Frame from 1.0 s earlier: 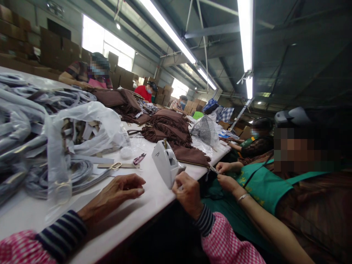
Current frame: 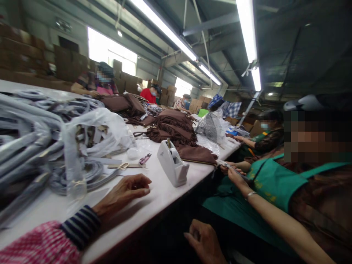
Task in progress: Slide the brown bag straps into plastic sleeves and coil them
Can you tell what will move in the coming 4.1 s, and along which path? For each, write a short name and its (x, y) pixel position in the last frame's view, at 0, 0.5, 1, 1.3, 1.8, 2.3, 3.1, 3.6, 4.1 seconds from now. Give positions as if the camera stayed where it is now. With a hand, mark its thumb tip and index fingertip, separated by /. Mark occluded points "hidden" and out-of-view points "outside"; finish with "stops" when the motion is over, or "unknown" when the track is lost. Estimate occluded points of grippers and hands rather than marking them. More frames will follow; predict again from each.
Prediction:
coiled strap in plastic sleeve: (78, 175) (82, 175) (85, 175) (86, 173) (81, 175) (81, 178) (80, 176) (65, 211) (72, 209)
left hand: (153, 189)/(152, 187) (118, 198)/(120, 197) (70, 179)/(68, 181) (81, 188)/(84, 187) (83, 183)/(82, 185) (82, 173)/(91, 177) (79, 187)/(77, 186) (67, 235)/(73, 223) (87, 221)/(85, 223)
right hand: (189, 232)/(192, 240) (154, 205)/(146, 208) (123, 172)/(116, 168) (113, 172)/(102, 168) (99, 184)/(89, 179) (102, 182)/(88, 178) (109, 168)/(98, 171) (109, 218)/(95, 216) (131, 206)/(110, 195)

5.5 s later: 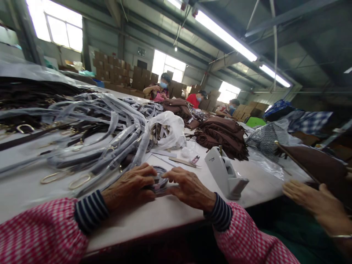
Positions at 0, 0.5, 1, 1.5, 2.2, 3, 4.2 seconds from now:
left hand: (156, 194)/(153, 192) (155, 197)/(154, 190) (156, 195)/(151, 192) (155, 192)/(159, 186) (155, 191)/(158, 191) (161, 190)/(157, 197) (164, 190)/(156, 197)
right hand: (169, 190)/(163, 181) (157, 191)/(156, 193) (190, 190)/(191, 194) (172, 201)/(165, 187) (167, 187)/(164, 187) (162, 194)/(157, 183) (178, 179)/(175, 174)

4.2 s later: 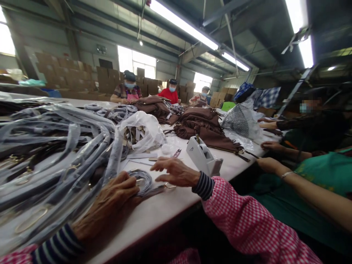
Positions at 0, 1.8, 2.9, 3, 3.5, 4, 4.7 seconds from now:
coiled strap in plastic sleeve: (137, 183) (154, 163) (153, 164) (155, 163) (154, 163) (155, 162) (155, 169)
left hand: (142, 194)/(135, 204) (153, 160)/(153, 163) (153, 157)/(155, 164) (154, 158)/(155, 166) (156, 157)/(155, 167) (158, 158)/(155, 167) (161, 175)/(156, 182)
right hand: (158, 178)/(154, 174) (159, 172)/(151, 170) (157, 166)/(160, 168) (158, 165)/(161, 168) (156, 166)/(156, 166) (160, 160)/(166, 159) (162, 179)/(161, 185)

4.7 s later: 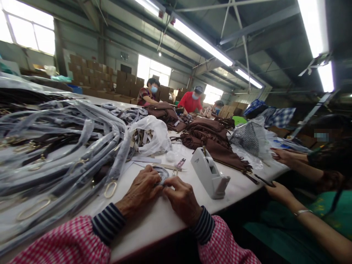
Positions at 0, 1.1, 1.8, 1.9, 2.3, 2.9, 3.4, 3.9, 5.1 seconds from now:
left hand: (164, 183)/(158, 190) (163, 185)/(160, 193) (159, 179)/(159, 179) (158, 179)/(159, 178) (160, 181)/(160, 178) (161, 181)/(160, 178) (163, 187)/(158, 186) (164, 188)/(163, 187) (163, 188)/(160, 191)
right hand: (164, 189)/(163, 195) (161, 189)/(161, 182) (162, 187)/(165, 184) (161, 187)/(165, 185) (162, 187)/(165, 184) (162, 188)/(164, 183) (161, 186)/(165, 184) (162, 186)/(162, 186) (164, 185)/(168, 188)

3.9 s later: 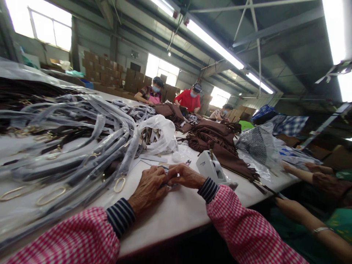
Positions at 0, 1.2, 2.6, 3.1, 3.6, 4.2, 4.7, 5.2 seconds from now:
coiled strap in plastic sleeve: (164, 175) (167, 180) (152, 158) (156, 165) (162, 164) (160, 163) (161, 163) (165, 163)
piece of clear tape: hidden hidden hidden hidden hidden hidden (238, 190) (226, 204)
left hand: (170, 188)/(169, 186) (170, 188)/(167, 191) (156, 157)/(160, 156) (160, 169)/(160, 175) (163, 172)/(161, 174) (159, 169)/(157, 171) (161, 168)/(159, 172) (169, 170)/(165, 178)
right hand: (168, 185)/(168, 186) (171, 185)/(175, 188) (157, 160)/(158, 159) (164, 170)/(161, 170) (248, 173)/(244, 173) (234, 181)/(234, 182) (240, 190)/(241, 194) (223, 203)/(227, 209)

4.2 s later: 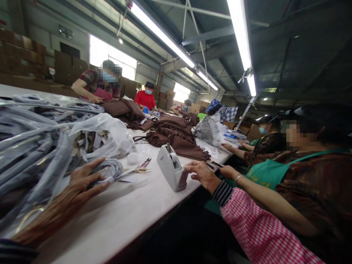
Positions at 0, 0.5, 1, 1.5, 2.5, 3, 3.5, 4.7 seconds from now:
coiled strap in plastic sleeve: (107, 172) (107, 171) (108, 171) (107, 171) (106, 174) (112, 175) (110, 185) (96, 76)
piece of clear tape: hidden (187, 175) (179, 190) (114, 179) (110, 176) hidden hidden hidden
left hand: (104, 179)/(105, 181) (105, 178)/(106, 183) (112, 178)/(110, 188) (113, 181)/(110, 185) unknown
right hand: (185, 168)/(186, 169) (188, 174)/(190, 177) (176, 191)/(180, 195) (112, 178)/(118, 184) (109, 174)/(118, 183) (115, 180)/(123, 186) (111, 201)/(109, 193) (103, 78)/(112, 75)

